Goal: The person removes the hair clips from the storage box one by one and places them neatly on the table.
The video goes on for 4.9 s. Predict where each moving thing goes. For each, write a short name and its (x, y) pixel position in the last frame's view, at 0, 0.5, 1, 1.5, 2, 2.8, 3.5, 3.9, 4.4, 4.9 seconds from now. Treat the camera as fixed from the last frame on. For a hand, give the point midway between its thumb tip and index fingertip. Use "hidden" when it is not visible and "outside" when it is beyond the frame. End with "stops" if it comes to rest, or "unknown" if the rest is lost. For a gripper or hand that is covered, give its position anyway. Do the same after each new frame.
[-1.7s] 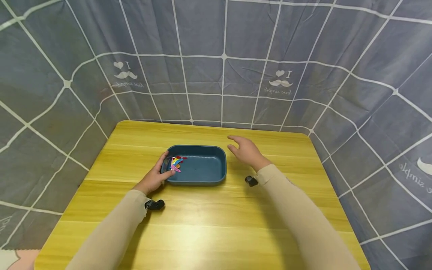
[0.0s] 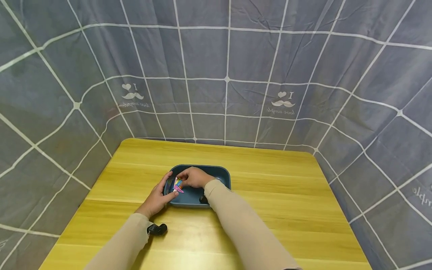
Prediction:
pink hair clip: (179, 190) (179, 190) (179, 190) (176, 188) (177, 188) hidden hidden hidden (190, 167) (218, 156)
right hand: (176, 182) (173, 189) (175, 189) (175, 188) (172, 191) (177, 186) (178, 183) (178, 179) (186, 167) (214, 155)

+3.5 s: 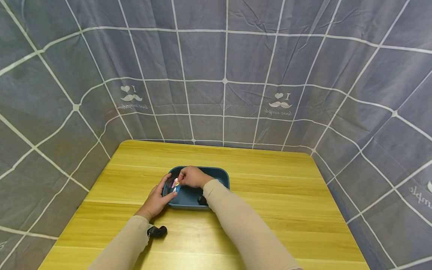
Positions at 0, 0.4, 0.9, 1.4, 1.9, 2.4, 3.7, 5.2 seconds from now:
pink hair clip: hidden hidden (190, 167) (217, 156) (241, 164) (245, 173) stops
right hand: (177, 184) (178, 180) (185, 167) (212, 156) (237, 163) (241, 172) stops

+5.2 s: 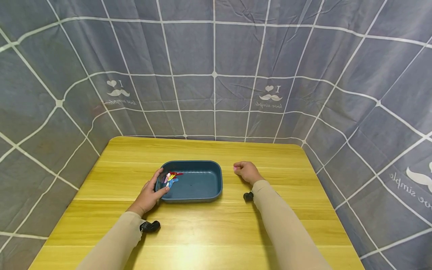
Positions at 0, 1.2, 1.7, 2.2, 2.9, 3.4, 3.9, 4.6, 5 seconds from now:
right hand: (232, 169) (229, 158) (191, 153) (165, 169) (165, 181) (166, 185) (167, 184) (167, 181) (170, 178)

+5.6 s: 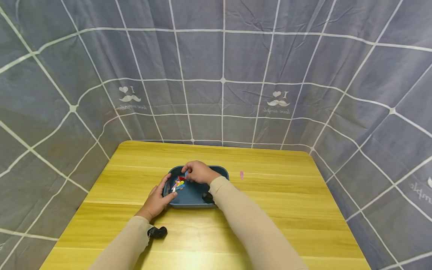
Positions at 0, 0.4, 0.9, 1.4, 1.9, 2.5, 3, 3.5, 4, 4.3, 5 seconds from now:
light blue hair clip: (186, 175) (191, 167) (202, 160) (222, 156) (239, 160) (251, 168) (250, 172) (247, 174) stops
right hand: (181, 176) (186, 167) (197, 160) (218, 155) (235, 158) (248, 166) (247, 171) (244, 173) stops

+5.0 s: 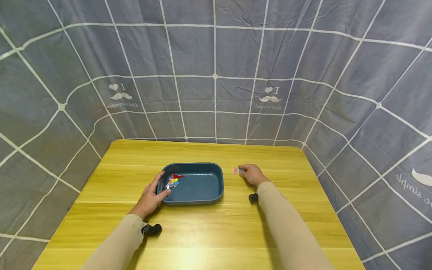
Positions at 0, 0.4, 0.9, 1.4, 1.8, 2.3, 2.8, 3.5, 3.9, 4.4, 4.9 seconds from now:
right hand: (237, 170) (237, 171) (237, 171) (236, 171) (236, 172) (236, 171) (239, 168) (216, 155) (192, 160) (173, 173) (171, 179)

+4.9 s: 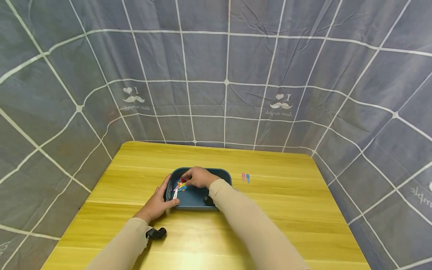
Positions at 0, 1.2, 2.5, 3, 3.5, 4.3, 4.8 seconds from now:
blue hair clip: (183, 188) hidden (186, 183) (197, 177) (214, 167) (235, 161) (254, 164)
right hand: (180, 182) (176, 193) (180, 184) (192, 176) (209, 167) (232, 160) (250, 164)

